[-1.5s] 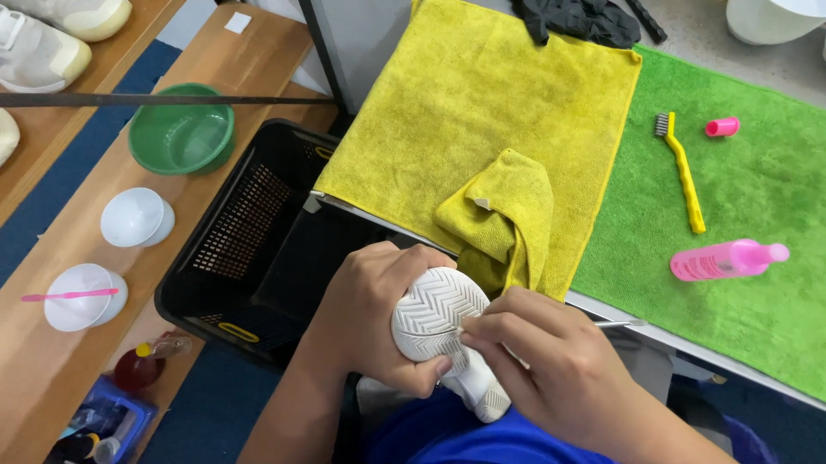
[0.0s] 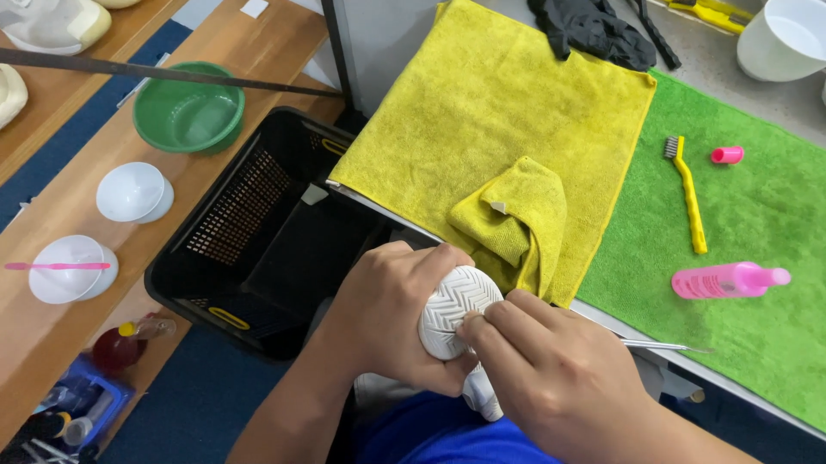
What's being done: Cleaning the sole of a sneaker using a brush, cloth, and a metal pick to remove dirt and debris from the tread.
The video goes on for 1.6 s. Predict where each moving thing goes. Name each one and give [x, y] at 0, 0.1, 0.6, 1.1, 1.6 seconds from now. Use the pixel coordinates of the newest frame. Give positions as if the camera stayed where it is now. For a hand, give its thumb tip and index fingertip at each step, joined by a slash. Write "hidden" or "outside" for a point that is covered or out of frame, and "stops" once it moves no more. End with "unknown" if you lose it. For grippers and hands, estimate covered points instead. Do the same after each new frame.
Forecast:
white sneaker: [467, 333] [467, 335] [469, 330] [484, 299] [471, 337]
metal pick: [587, 339] [588, 342] [576, 341] [559, 342] [596, 312]
left hand: [477, 359]/[466, 279] [478, 360]/[465, 278] [479, 360]/[469, 282] [489, 372]/[473, 287] [442, 354]/[457, 272]
right hand: [477, 338]/[472, 340] [484, 332]/[481, 339] [477, 339]/[471, 341] [451, 348]/[454, 354] [605, 310]/[588, 281]

